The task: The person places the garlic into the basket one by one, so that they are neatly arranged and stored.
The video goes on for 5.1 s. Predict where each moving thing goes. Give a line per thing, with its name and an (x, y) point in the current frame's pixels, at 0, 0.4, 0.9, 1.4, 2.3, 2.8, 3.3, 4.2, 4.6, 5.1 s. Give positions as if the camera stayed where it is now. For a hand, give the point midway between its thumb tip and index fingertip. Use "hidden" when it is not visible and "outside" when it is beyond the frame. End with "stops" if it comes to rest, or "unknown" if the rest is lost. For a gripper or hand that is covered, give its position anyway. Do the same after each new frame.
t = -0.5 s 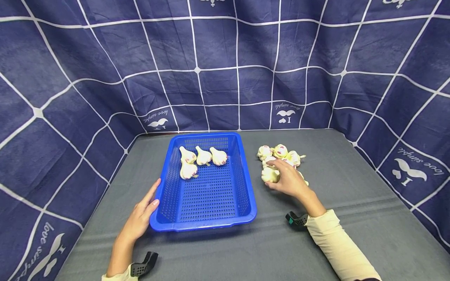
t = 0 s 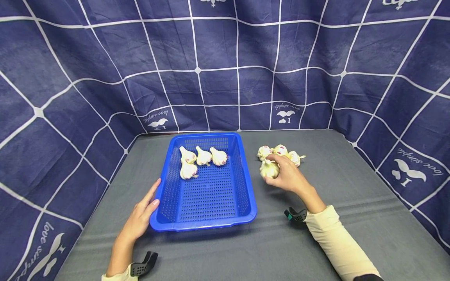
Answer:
white garlic bulb: (269, 169) (264, 166) (261, 163) (253, 160) (234, 155) (222, 161) (215, 163) (206, 167) stops
right hand: (264, 170) (260, 168) (256, 165) (248, 162) (228, 156) (218, 163) (213, 166) (203, 170) (207, 171) (207, 172)

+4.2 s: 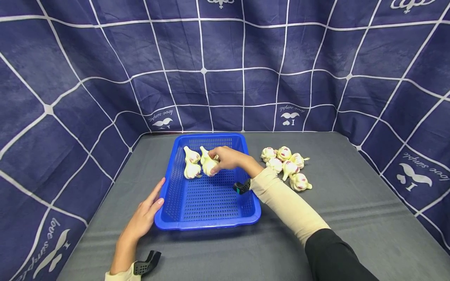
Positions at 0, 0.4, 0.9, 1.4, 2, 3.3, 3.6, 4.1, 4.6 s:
right hand: (208, 170) (211, 171) (212, 172) (209, 171) (208, 162) (218, 150) (227, 151) (238, 151) (254, 156)

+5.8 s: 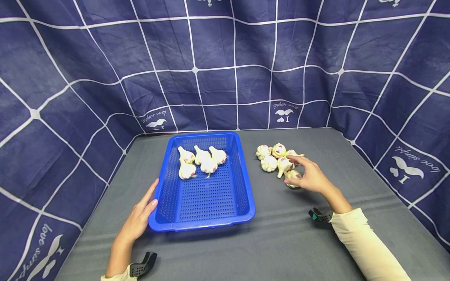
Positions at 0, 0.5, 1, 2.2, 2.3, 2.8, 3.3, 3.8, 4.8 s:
white garlic bulb: (293, 179) (293, 179) (293, 179) (291, 179) (290, 179) (285, 177) (276, 175) (272, 175) (264, 164)
right hand: (286, 171) (294, 178) (294, 182) (289, 183) (289, 182) (283, 181) (273, 179) (267, 179) (262, 166)

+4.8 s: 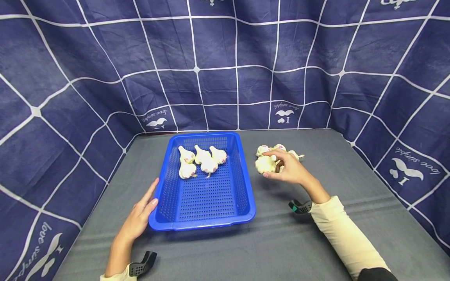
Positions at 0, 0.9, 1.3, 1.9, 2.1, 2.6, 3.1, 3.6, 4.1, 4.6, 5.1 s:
white garlic bulb: (265, 165) (249, 158) (238, 157) (227, 157) (223, 157) (215, 154) (219, 166) (223, 169) (223, 167) stops
right hand: (263, 167) (246, 159) (234, 158) (223, 159) (220, 159) (211, 156) (216, 166) (222, 171) (218, 161) (215, 158) (216, 153)

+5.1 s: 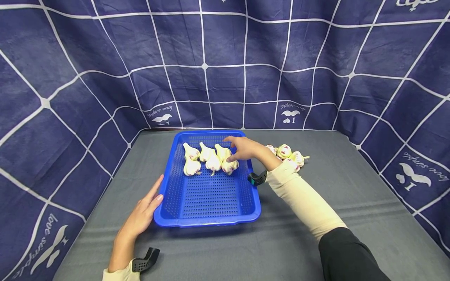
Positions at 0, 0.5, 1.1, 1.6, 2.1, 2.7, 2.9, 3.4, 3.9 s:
white garlic bulb: hidden hidden hidden hidden hidden (289, 167) (289, 167) (290, 169) (295, 175)
right hand: (222, 152) (228, 152) (239, 151) (251, 150) (263, 156) (282, 159) (286, 161) (287, 167) (289, 176)

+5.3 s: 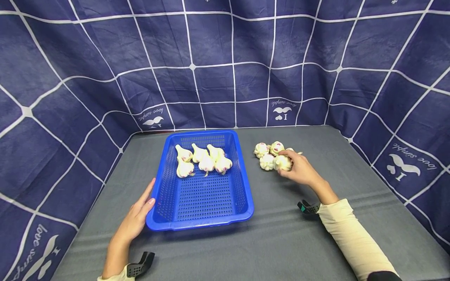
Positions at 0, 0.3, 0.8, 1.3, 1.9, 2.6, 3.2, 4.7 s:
white garlic bulb: (283, 163) (278, 161) (270, 159) (261, 155) (244, 152) (225, 157) (211, 156) (181, 181)
right hand: (277, 164) (273, 161) (265, 158) (256, 155) (239, 152) (218, 156) (205, 157) (177, 183)

